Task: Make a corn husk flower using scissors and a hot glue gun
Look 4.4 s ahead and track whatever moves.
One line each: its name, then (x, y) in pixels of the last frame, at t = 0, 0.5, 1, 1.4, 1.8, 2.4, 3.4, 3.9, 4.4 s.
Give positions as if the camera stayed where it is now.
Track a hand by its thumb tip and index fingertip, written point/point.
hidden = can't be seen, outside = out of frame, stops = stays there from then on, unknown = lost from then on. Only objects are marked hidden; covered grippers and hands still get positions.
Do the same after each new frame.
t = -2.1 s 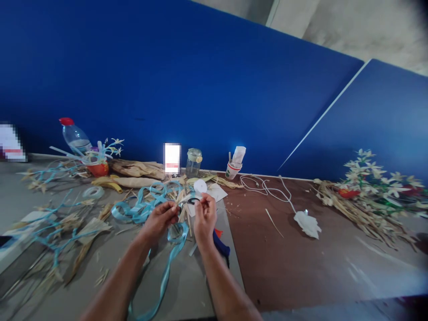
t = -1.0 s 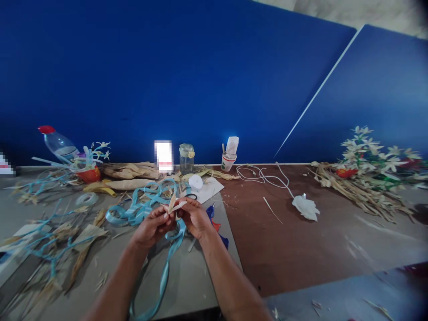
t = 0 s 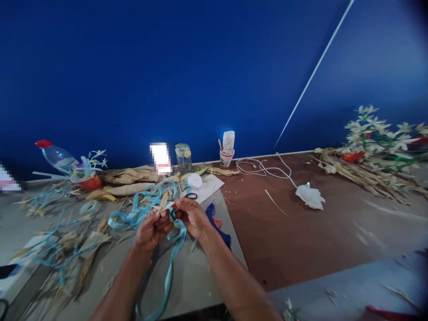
bunch of narrow corn husk petals: (165, 204) (157, 196) (148, 193) (152, 193) (153, 194) (154, 194) (158, 197) (154, 197) (154, 196)
wide corn husk piece: hidden hidden (172, 228) (172, 228) (173, 218) (174, 203) (170, 200) (162, 199) (163, 200)
left hand: (161, 213)/(156, 221) (158, 205)/(158, 208) (151, 201)/(152, 201) (152, 201)/(154, 202) (153, 201)/(155, 204) (155, 202)/(155, 203) (170, 205)/(169, 209) (164, 202)/(161, 206) (164, 203)/(161, 206)
right hand: (176, 202)/(174, 206) (177, 201)/(174, 206) (178, 207)/(175, 207) (173, 216)/(173, 218) (164, 237)/(173, 226) (181, 202)/(181, 208) (181, 201)/(181, 208) (188, 195)/(187, 204) (185, 201)/(182, 200)

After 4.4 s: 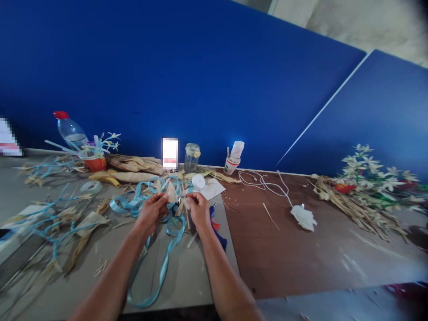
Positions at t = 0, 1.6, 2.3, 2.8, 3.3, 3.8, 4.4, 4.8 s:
bunch of narrow corn husk petals: (162, 187) (164, 188) (170, 192) (171, 193) (171, 192) (170, 192) (169, 192) (162, 188)
wide corn husk piece: (171, 192) (174, 193) (180, 195) (180, 196) (181, 197) (180, 197) (179, 197) (172, 192)
left hand: (171, 195)/(166, 198) (173, 198)/(170, 195) (180, 202)/(176, 202) (180, 203)/(177, 203) (180, 204)/(176, 203) (180, 203)/(176, 203) (178, 202)/(174, 203) (172, 197)/(167, 197)

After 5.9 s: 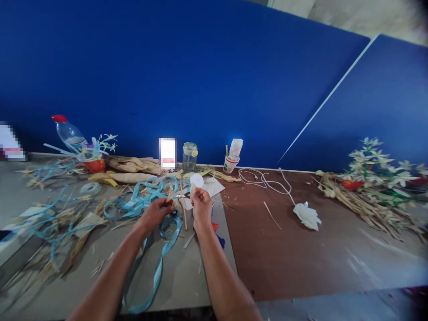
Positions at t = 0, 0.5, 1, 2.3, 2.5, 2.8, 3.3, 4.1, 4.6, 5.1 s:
black-handled scissors: (179, 198) (179, 198) (179, 198) (179, 198) (179, 198) (179, 198) (179, 198) (179, 198) (162, 205) (169, 202)
bunch of narrow corn husk petals: (169, 196) (157, 188) (161, 189) (167, 193) (164, 191) (168, 193) (166, 192) (156, 188) stops
wide corn husk piece: (193, 193) (185, 191) (173, 200) (174, 196) (173, 196) (176, 202) (175, 214) stops
left hand: (176, 209)/(173, 205) (164, 196)/(163, 195) (170, 199)/(167, 201) (177, 201)/(175, 201) (174, 198)/(170, 201) (178, 202)/(175, 205) (169, 196)/(172, 203) (164, 193)/(162, 198) (163, 195)/(162, 202) (162, 195)/(162, 204)
right hand: (192, 193)/(195, 190) (185, 195)/(187, 191) (176, 205)/(176, 198) (175, 202)/(178, 196) (178, 200)/(177, 196) (180, 198)/(177, 196) (183, 199)/(176, 199) (185, 200)/(180, 199) (191, 194)/(187, 195) (191, 196)/(191, 193)

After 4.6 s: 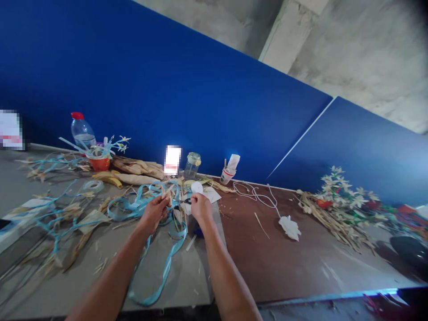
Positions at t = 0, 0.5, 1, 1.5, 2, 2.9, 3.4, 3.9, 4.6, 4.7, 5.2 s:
black-handled scissors: (185, 202) (185, 202) (183, 204) (187, 194) (176, 202) (177, 213) (189, 204) (182, 209) stops
left hand: (172, 197)/(169, 204) (171, 197)/(168, 205) (170, 197)/(167, 205) (171, 197)/(175, 194) (168, 195)/(169, 193) (173, 201)/(171, 198) (175, 196)/(171, 200) (174, 195)/(168, 197) (174, 196)/(169, 196) stops
right hand: (194, 199)/(190, 200) (192, 202)/(191, 199) (194, 205)/(190, 203) (201, 195)/(195, 193) (186, 205)/(181, 202) (171, 221)/(168, 208) (182, 206)/(182, 197) (176, 218)/(175, 210) (174, 223)/(173, 217) stops

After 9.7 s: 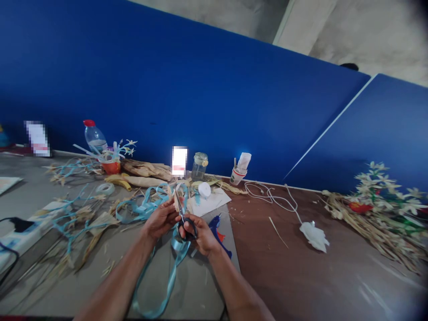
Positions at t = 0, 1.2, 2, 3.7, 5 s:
black-handled scissors: (183, 217) (199, 207) (205, 202) (186, 212) (203, 207)
corn husk strip: (178, 203) (193, 205) hidden hidden (193, 205)
left hand: (179, 204)/(180, 199) (190, 205)/(184, 210) unknown
right hand: (185, 222)/(176, 221) (192, 210)/(198, 201) (199, 210)/(203, 200) (183, 219)/(183, 211) (197, 207)/(202, 202)

